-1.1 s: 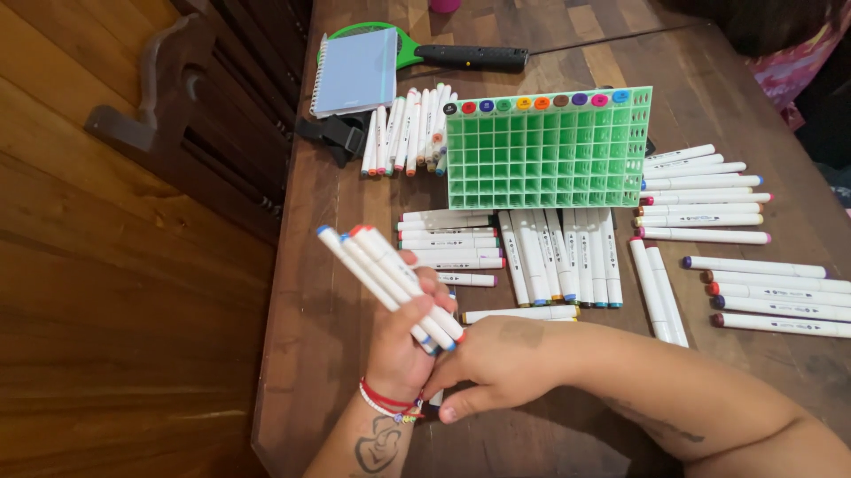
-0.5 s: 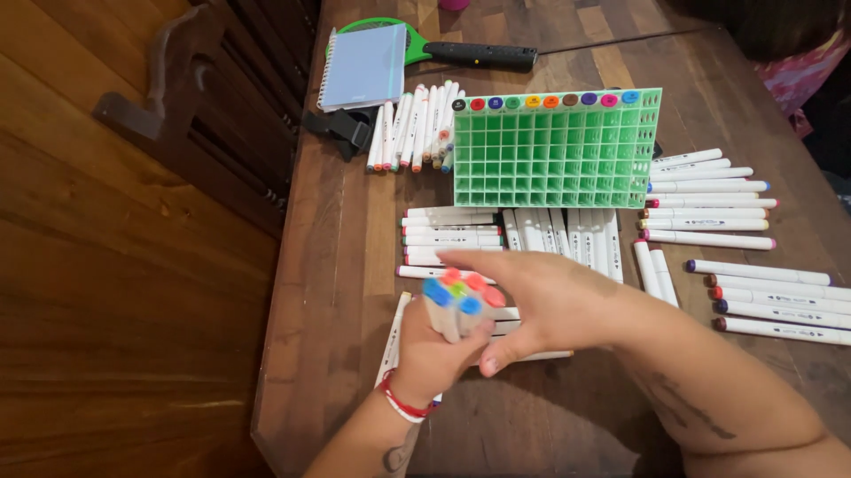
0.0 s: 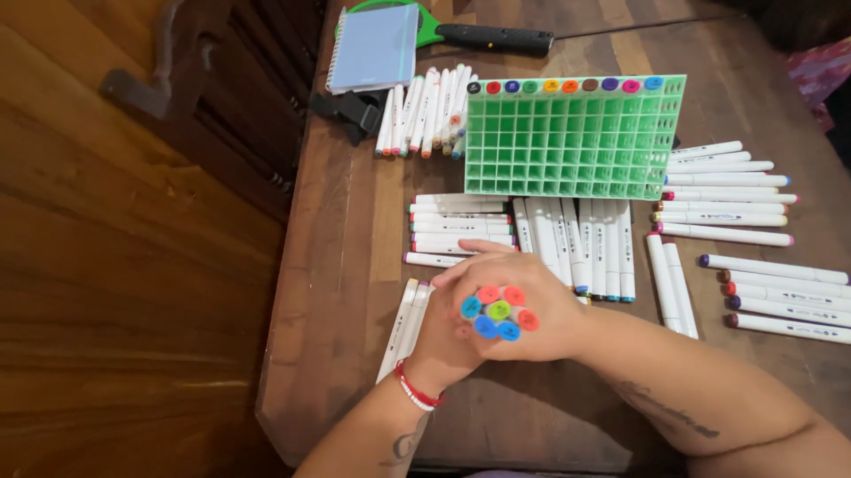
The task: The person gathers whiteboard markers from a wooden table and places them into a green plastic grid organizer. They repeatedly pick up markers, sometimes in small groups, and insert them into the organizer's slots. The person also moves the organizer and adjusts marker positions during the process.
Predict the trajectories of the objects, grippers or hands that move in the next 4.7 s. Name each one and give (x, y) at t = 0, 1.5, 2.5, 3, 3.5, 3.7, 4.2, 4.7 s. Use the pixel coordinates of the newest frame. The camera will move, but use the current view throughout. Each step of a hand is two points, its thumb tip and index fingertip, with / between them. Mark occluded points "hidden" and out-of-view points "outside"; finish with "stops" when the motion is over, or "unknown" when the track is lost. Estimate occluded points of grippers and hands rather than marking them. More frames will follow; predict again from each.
bunch of white markers with red and blue caps: (497, 313) (490, 336) (486, 336) (464, 307) (470, 285) (469, 283) (469, 281) (469, 292)
white marker with lime green cap: (499, 311) (494, 340) (488, 340) (474, 312) (493, 284) (498, 278) (837, 76) (726, 75)
left hand: (507, 322)/(491, 276) (488, 293)/(439, 242) (485, 295)/(482, 278) (476, 284)/(472, 272) (481, 279)/(465, 265) (488, 287)/(467, 271) (477, 290)/(473, 275) (461, 307)/(468, 285)
right hand: (452, 333)/(458, 319) (433, 358)/(431, 328) (446, 378)/(435, 319) (483, 322)/(468, 294) (522, 290)/(506, 278) (522, 281)/(515, 266) outside (761, 68)/(780, 62)

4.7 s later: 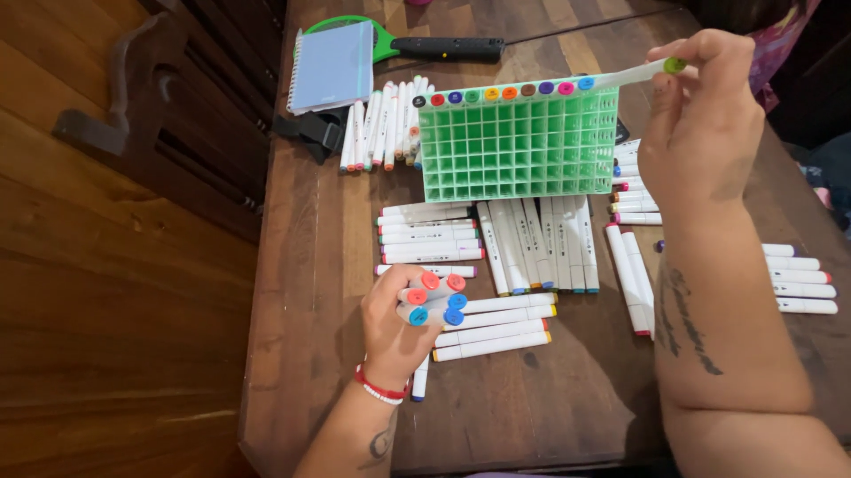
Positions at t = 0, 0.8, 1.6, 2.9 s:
bunch of white markers with red and blue caps: (432, 299) (434, 325) stops
white marker with lime green cap: (636, 74) (588, 94) stops
left hand: (426, 314)/(431, 293) (451, 299)/(434, 299) (457, 309)/(445, 296) (457, 315)/(448, 284)
right hand: (669, 65)/(684, 58) (593, 103)/(595, 60) (466, 322)/(442, 311) (479, 306)/(459, 302)

